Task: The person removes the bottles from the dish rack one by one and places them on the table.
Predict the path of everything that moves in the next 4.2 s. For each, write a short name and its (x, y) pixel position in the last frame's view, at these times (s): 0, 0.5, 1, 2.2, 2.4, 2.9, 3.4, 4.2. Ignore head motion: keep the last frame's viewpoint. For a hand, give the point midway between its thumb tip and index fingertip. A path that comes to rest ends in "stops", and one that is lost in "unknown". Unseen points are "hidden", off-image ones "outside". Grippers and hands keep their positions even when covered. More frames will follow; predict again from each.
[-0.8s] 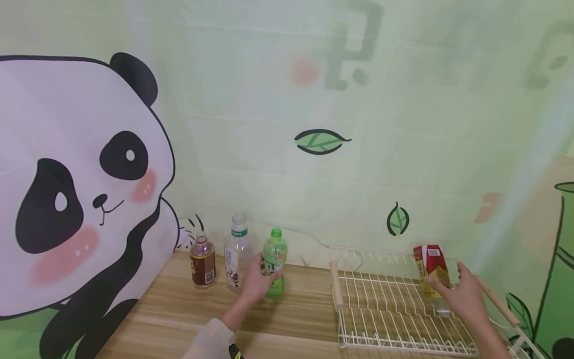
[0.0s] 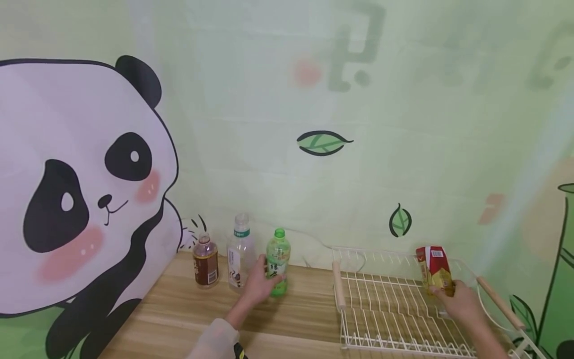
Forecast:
bottle with red and gold label: (437, 276) (435, 277) (434, 277) (420, 261) (413, 258) (390, 258) (363, 261) (343, 278)
left hand: (276, 258) (277, 261) (276, 262) (274, 252) (278, 252) (298, 251) (322, 248) (331, 270)
right hand: (425, 277) (424, 280) (424, 282) (412, 265) (403, 263) (384, 262) (362, 264) (344, 272)

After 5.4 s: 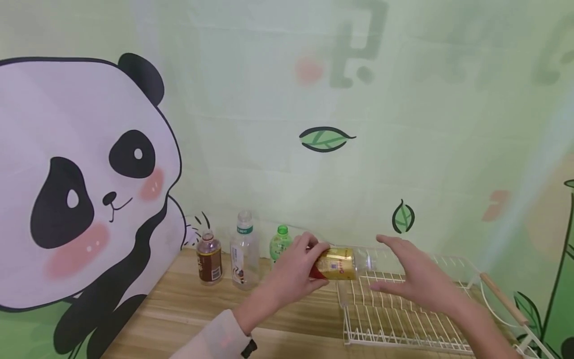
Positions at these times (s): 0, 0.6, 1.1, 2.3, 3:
bottle with red and gold label: (335, 263) (321, 258) (318, 265) (316, 274) (319, 273)
left hand: (324, 258) (315, 253) (313, 258) (311, 267) (311, 272)
right hand: (363, 254) (371, 278) (365, 300) (357, 324) (357, 322)

